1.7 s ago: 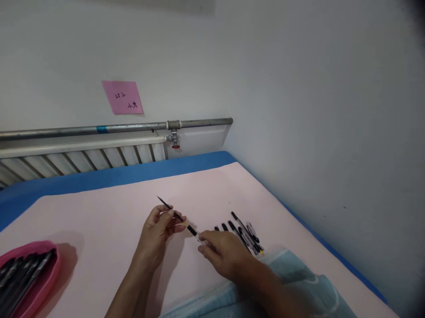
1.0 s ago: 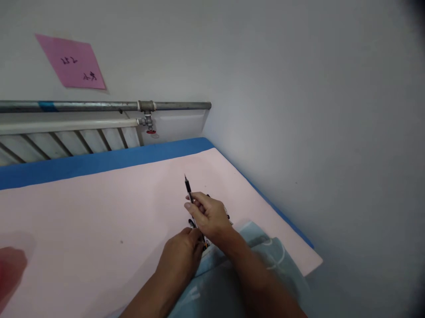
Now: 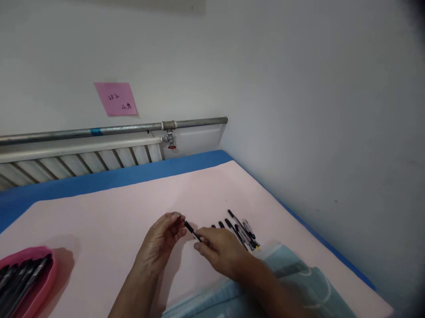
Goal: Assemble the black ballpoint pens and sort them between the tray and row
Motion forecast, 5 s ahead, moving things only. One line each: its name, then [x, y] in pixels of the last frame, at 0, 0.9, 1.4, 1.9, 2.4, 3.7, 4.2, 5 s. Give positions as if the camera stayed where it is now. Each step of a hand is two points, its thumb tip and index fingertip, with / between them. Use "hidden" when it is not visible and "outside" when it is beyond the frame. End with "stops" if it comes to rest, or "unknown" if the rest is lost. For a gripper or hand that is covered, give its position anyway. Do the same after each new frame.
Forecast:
black ballpoint pen: [199, 238] [195, 239] [194, 238] [193, 240] [187, 230] [189, 231] [205, 217] [196, 228]
clear pen cap with black clip: hidden hidden hidden hidden hidden hidden [215, 248] [170, 214]
left hand: [178, 214]/[178, 215] [181, 216]/[184, 218] [181, 215]/[183, 217] [183, 216]/[185, 221] [166, 211]/[166, 214] [171, 213]/[170, 217] [187, 218]/[189, 218] [174, 217]/[173, 215]
right hand: [198, 244]/[201, 249] [195, 245]/[194, 253] [193, 242]/[194, 253] [192, 245]/[192, 253] [196, 238]/[193, 239] [196, 235]/[197, 241] [208, 221]/[208, 227] [200, 231]/[201, 237]

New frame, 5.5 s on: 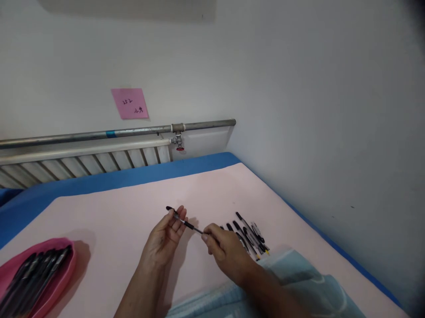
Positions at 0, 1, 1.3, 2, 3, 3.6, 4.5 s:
black ballpoint pen: [195, 229] [45, 269] [5, 291] hidden hidden hidden hidden
black ballpoint pen: hidden hidden hidden hidden [245, 218] [242, 216] [212, 248]
thin black ink refill: hidden hidden hidden [231, 251] [231, 251] [211, 238] [187, 208]
left hand: [174, 212]/[174, 208] [53, 236]/[54, 241] [27, 264]/[21, 272] [215, 246]/[212, 254] [228, 244]/[225, 243] [209, 242]/[208, 249] [188, 210]/[187, 205]
right hand: [204, 235]/[203, 242] [200, 234]/[199, 239] [198, 236]/[197, 239] [245, 212]/[243, 215] [243, 213]/[245, 225] [240, 217]/[243, 228] [212, 249]/[215, 257]

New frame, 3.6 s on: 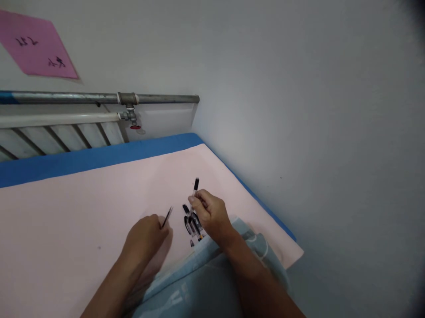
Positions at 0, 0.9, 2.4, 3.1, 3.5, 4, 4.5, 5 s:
black ballpoint pen: [194, 195] [161, 232] [193, 201] [166, 227] [166, 228] [164, 230] [165, 241] [151, 221]
thin black ink refill: [165, 222] [131, 196] hidden hidden hidden hidden hidden hidden
small metal pen tip: hidden hidden hidden [144, 202] [152, 209] [151, 210] hidden hidden
left hand: [163, 226]/[161, 233] [134, 197]/[133, 192] [191, 240]/[188, 243] [143, 203]/[144, 199] [151, 206]/[153, 203] [151, 205]/[153, 203] [153, 206]/[157, 207] [128, 200]/[126, 201]
right hand: [192, 197]/[194, 207] [161, 235]/[164, 241] [189, 201]/[188, 206] [163, 232]/[169, 240] [165, 231]/[172, 238] [163, 231]/[168, 240] [161, 232]/[163, 248] [161, 236]/[159, 229]

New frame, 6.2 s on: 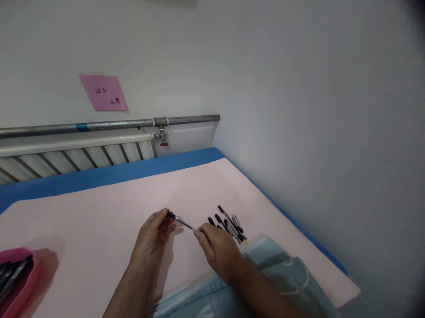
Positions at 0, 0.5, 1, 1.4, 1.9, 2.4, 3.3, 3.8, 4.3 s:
black ballpoint pen: [188, 226] [190, 228] [196, 226] [213, 204] [204, 214] [187, 225] [167, 231] outside outside
clear pen cap with black clip: hidden hidden hidden [214, 237] [179, 233] [160, 209] hidden hidden hidden
left hand: [166, 211]/[166, 212] [169, 211]/[169, 213] [179, 212]/[179, 212] [215, 234]/[220, 235] [182, 231]/[180, 231] [158, 210]/[158, 206] [162, 218]/[163, 219] outside outside
right hand: [198, 233]/[198, 238] [196, 236]/[199, 237] [203, 229]/[204, 235] [219, 212]/[220, 215] [210, 219]/[210, 224] [197, 231]/[201, 239] [193, 232]/[192, 235] [188, 243]/[188, 242] [187, 245]/[189, 244]

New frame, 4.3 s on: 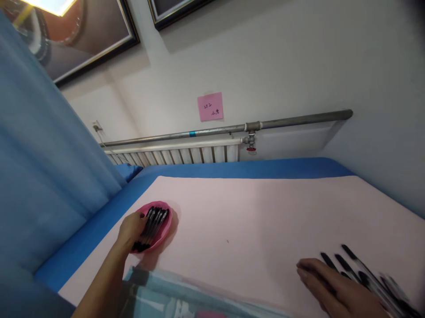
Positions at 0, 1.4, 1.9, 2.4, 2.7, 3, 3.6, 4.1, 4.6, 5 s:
black ballpoint pen: hidden [365, 262] [383, 256] [371, 260] [330, 274] [324, 277] [322, 278] [342, 269] [398, 265] [399, 266]
thin black ink refill: hidden hidden [329, 297] [306, 261] [276, 220] [278, 221] [278, 220] [321, 237] hidden hidden
left hand: [147, 216]/[147, 220] [370, 258]/[362, 270] [323, 259]/[312, 261] [309, 264]/[307, 269] [276, 221]/[275, 215] [276, 219]/[275, 212] [275, 217]/[273, 211] [308, 233]/[312, 233] [376, 298]/[385, 306] outside
right hand: [301, 273]/[299, 274] [368, 274]/[357, 266] [385, 268]/[378, 259] [376, 275]/[365, 266] [338, 291]/[325, 276] [334, 294]/[319, 278] [334, 296]/[319, 279] [347, 280]/[335, 269] [396, 275]/[387, 267] [396, 275]/[388, 266]

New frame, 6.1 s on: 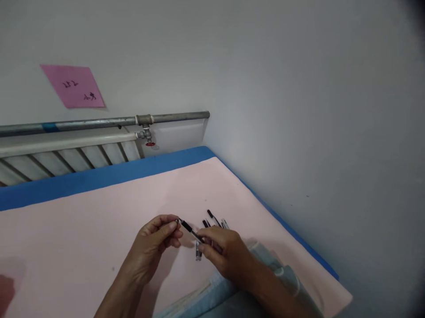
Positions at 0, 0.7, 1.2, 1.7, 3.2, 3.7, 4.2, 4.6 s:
black ballpoint pen: [198, 237] [193, 244] [190, 247] [189, 247] [191, 256] [187, 235] stops
small metal pen tip: [177, 222] [173, 232] [173, 228] [173, 225] hidden hidden hidden hidden
left hand: [176, 223]/[176, 219] [172, 229]/[173, 226] [173, 225]/[174, 224] [173, 222]/[172, 228] [176, 223]/[176, 227] [168, 218]/[166, 220] stops
right hand: [202, 246]/[195, 241] [200, 253]/[190, 243] [195, 257]/[192, 261] [192, 255]/[190, 259] [192, 255]/[193, 269] [192, 254]/[192, 239] [199, 241]/[199, 242] [197, 243]/[199, 246]

